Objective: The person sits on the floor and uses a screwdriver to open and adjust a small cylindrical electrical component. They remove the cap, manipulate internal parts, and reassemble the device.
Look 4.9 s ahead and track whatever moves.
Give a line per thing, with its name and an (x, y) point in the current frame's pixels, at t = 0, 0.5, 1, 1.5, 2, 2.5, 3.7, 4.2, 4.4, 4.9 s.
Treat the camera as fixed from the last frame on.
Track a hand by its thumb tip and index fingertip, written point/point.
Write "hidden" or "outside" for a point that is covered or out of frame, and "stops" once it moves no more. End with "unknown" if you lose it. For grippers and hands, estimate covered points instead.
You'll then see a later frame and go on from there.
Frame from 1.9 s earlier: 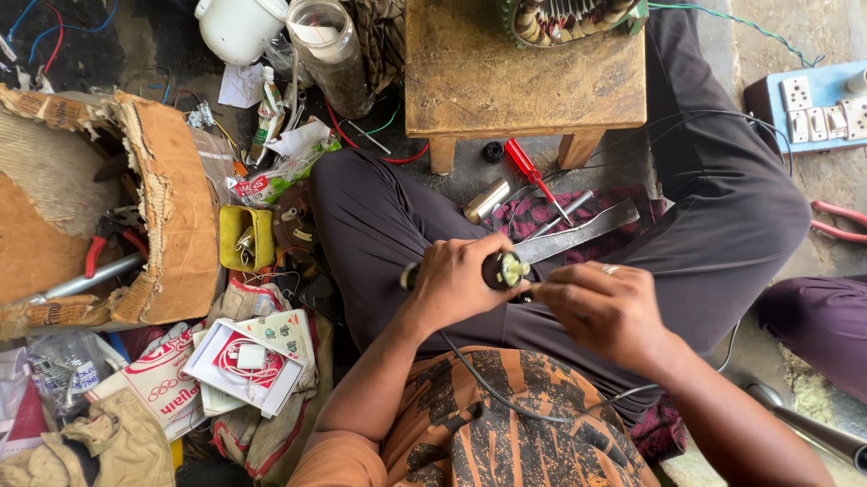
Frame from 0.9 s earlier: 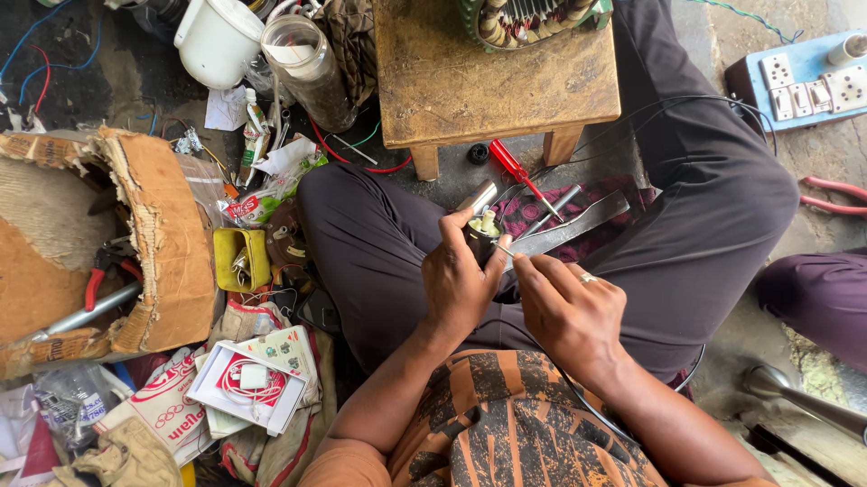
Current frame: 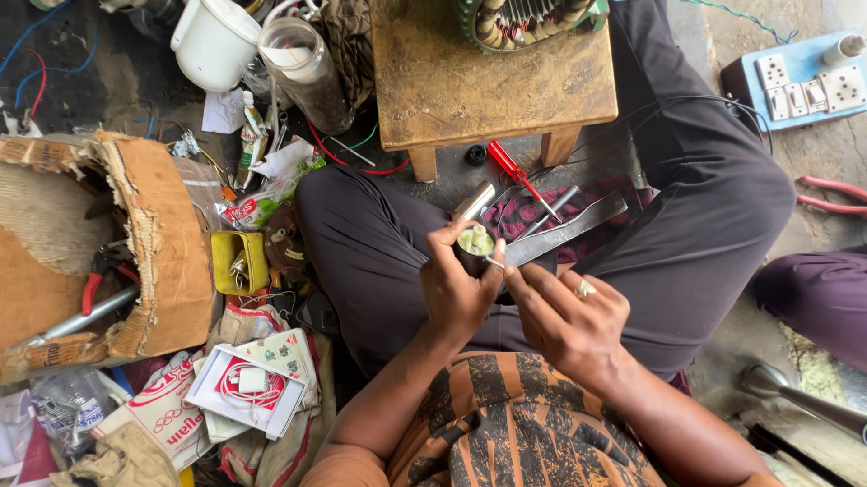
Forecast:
black cylindrical corded device: (474, 252) (469, 269) (479, 272) (479, 251) (496, 259) (487, 254) (500, 287) (504, 287) (505, 284) (498, 279)
yellow-handled screwdriver: (504, 266) (528, 302) (539, 309) (540, 268) (534, 272) (517, 276) (547, 307) (587, 305) (601, 276) (633, 211)
small cream plastic piece: hidden hidden hidden hidden hidden hidden (523, 279) (541, 293) (566, 252) (580, 229)
left hand: (504, 243)/(464, 222) (507, 254)/(453, 247) (522, 269)/(466, 247) (509, 259)/(473, 201) (515, 265)/(499, 216) (517, 259)/(481, 211) (531, 310)/(508, 222) (528, 312)/(511, 229) (529, 311)/(510, 235) (522, 303)/(499, 231)
right hand: (521, 288)/(509, 265) (529, 301)/(516, 287) (528, 295)/(527, 290) (546, 272)/(549, 265) (554, 293)/(543, 277) (529, 292)/(524, 278) (551, 299)/(526, 286) (586, 295)/(559, 275) (586, 250)/(581, 238) (592, 218)/(586, 217)

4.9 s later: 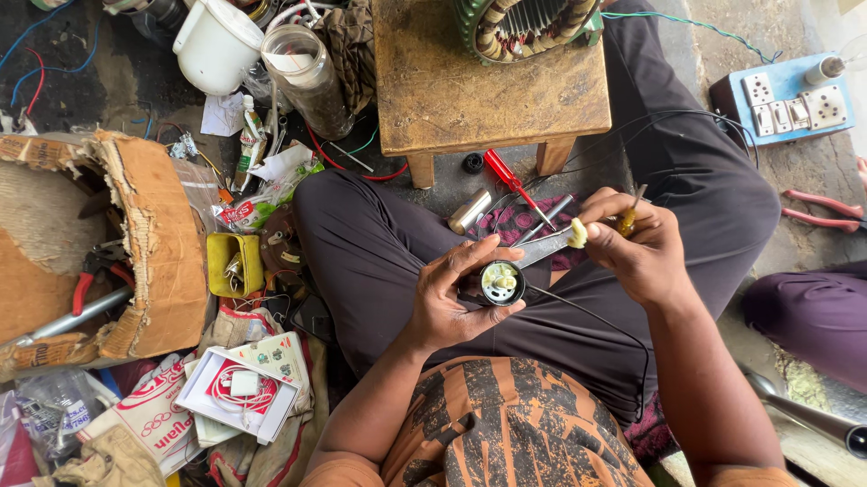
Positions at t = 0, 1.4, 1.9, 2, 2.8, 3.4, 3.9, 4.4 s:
black cylindrical corded device: (496, 283) (468, 291) (472, 297) (472, 297) (470, 300) (466, 296) (462, 298) (462, 304)
yellow-handled screwdriver: (627, 219) (551, 230) (545, 303) (547, 305) (545, 311) (535, 319) (552, 326) (540, 336)
small cream plastic piece: (577, 234) (544, 191) stops
left hand: (519, 307)/(498, 235) (419, 251)/(462, 230) (437, 265)/(476, 254) (436, 265)/(474, 256) (428, 277)/(467, 266) (456, 282)/(475, 269) (505, 340)/(475, 270) (510, 333)/(482, 276)
right hand: (587, 225)/(581, 224) (542, 239)/(538, 215) (530, 306)/(502, 284) (535, 308)/(504, 284) (534, 314)/(506, 294) (543, 336)/(511, 300) (541, 332)/(516, 309) (531, 339)/(516, 326)

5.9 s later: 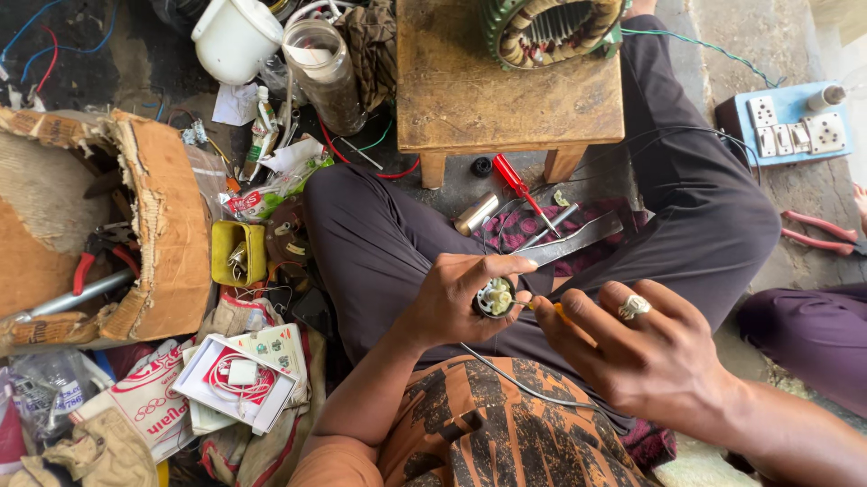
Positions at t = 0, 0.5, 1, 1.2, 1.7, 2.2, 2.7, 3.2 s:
black cylindrical corded device: (492, 298) (478, 298) (489, 300) (489, 302) (480, 294) (475, 287) (482, 298) (491, 296)
yellow-handled screwdriver: (558, 311) (560, 293) (560, 310) (563, 310) (536, 304) (558, 320) (572, 324) (553, 322)
left hand: (528, 305)/(526, 264) (469, 309)/(473, 262) (451, 291)/(502, 250) (451, 290)/(506, 248) (465, 298)/(500, 252) (511, 324)/(499, 270) (526, 313)/(521, 267) (532, 306)/(532, 265)
right hand: (571, 335)/(543, 300) (538, 297)/(522, 280) (554, 329)/(527, 286) (555, 328)/(528, 291) (545, 330)/(523, 292) (535, 316)/(532, 300) (558, 334)/(540, 307) (555, 347)/(530, 302)

